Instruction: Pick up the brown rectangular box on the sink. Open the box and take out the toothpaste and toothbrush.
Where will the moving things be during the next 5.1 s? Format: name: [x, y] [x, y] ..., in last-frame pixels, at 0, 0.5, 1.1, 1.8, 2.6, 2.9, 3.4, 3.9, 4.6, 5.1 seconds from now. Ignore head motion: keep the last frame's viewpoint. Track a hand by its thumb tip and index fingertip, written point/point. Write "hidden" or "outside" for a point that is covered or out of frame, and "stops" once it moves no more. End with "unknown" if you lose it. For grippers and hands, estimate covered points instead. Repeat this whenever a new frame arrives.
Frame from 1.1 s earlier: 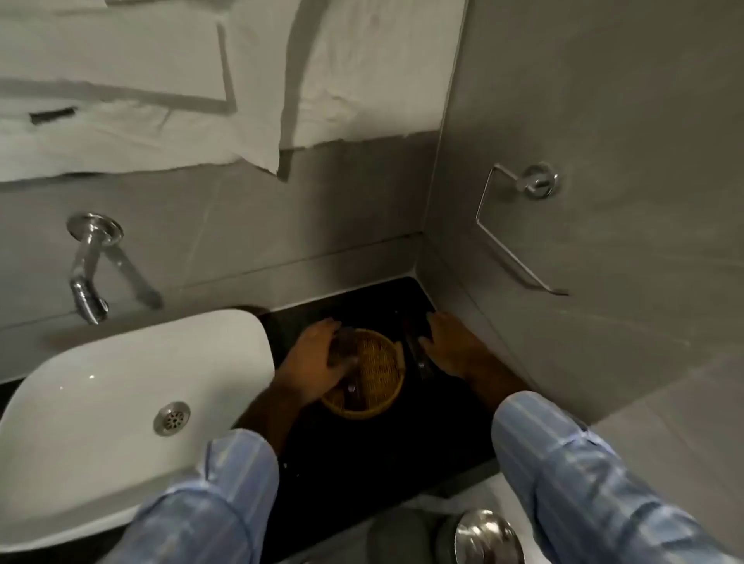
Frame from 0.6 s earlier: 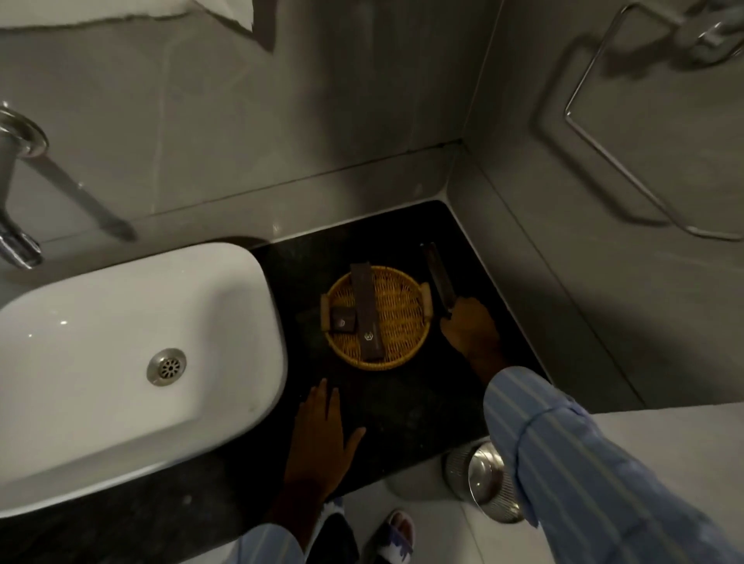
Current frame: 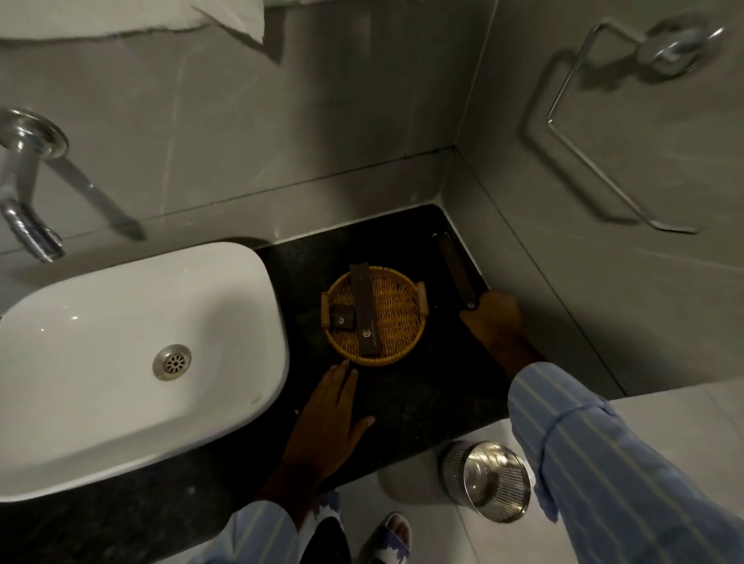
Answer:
long brown dental kit box: [457, 271] [440, 210] [506, 155] [503, 106] [558, 8] outside outside outside outside [513, 284]
small red and blue toothpaste tube: hidden hidden hidden hidden hidden [401, 128] [471, 113] [503, 136] [412, 169] [484, 349]
white toothbrush: hidden hidden hidden hidden hidden hidden hidden [471, 163] [445, 62] [497, 293]
left hand: [374, 412]/[352, 369] [389, 213]/[348, 159] [417, 63]/[429, 74] [445, 33]/[429, 25] [369, 58]/[397, 43] [397, 75]/[428, 83] [479, 81]/[483, 98] [530, 103]/[506, 111] [420, 158]/[422, 173] [487, 340]/[484, 333]
right hand: [466, 313]/[476, 314] [477, 275]/[491, 271] [584, 258]/[571, 239] [558, 169]/[536, 183] outside outside outside outside outside [570, 336]/[556, 348]

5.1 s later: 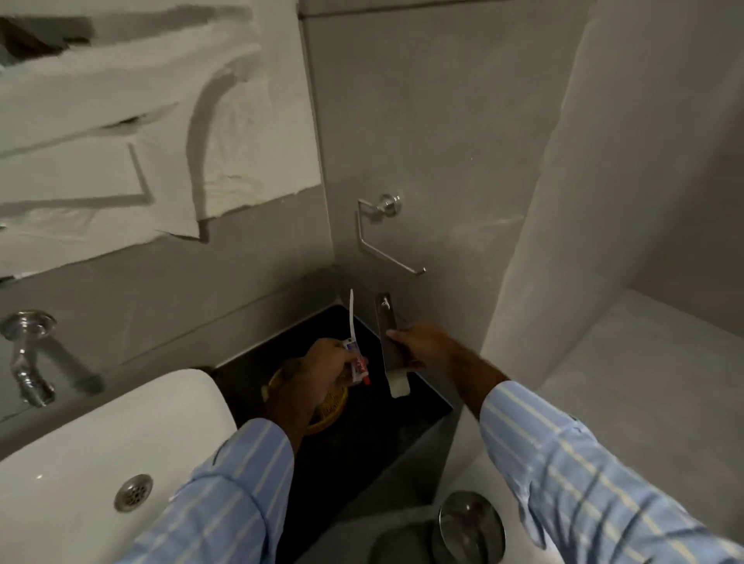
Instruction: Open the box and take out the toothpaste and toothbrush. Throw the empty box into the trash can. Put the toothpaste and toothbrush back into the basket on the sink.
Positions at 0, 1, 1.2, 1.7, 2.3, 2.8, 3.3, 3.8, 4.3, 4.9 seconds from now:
long brown dental kit box: [389, 334] [483, 543] [486, 548] [460, 532] [460, 532] [460, 532] hidden hidden hidden hidden
small red and blue toothpaste tube: [357, 363] [448, 516] [447, 515] [443, 488] [408, 400] [352, 369] [301, 344] [306, 365] [310, 373] [307, 374]
white toothbrush: [352, 328] [456, 480] [456, 480] [455, 459] [432, 420] [375, 388] [339, 357] [328, 360] [324, 358] [330, 371]
left hand: [354, 355]/[356, 355] [448, 509]/[447, 510] [447, 508]/[446, 508] [445, 480]/[445, 481] [407, 402]/[409, 397] [353, 371]/[356, 354] [304, 346]/[303, 342] [308, 359]/[310, 355] stops
right hand: [390, 335]/[387, 345] [501, 517]/[498, 526] [502, 515]/[501, 522] [499, 459]/[499, 473] [424, 407]/[419, 404] [377, 384]/[369, 382] [336, 349]/[333, 344] [327, 349]/[327, 352] [318, 349]/[328, 355] [323, 362]/[332, 363]

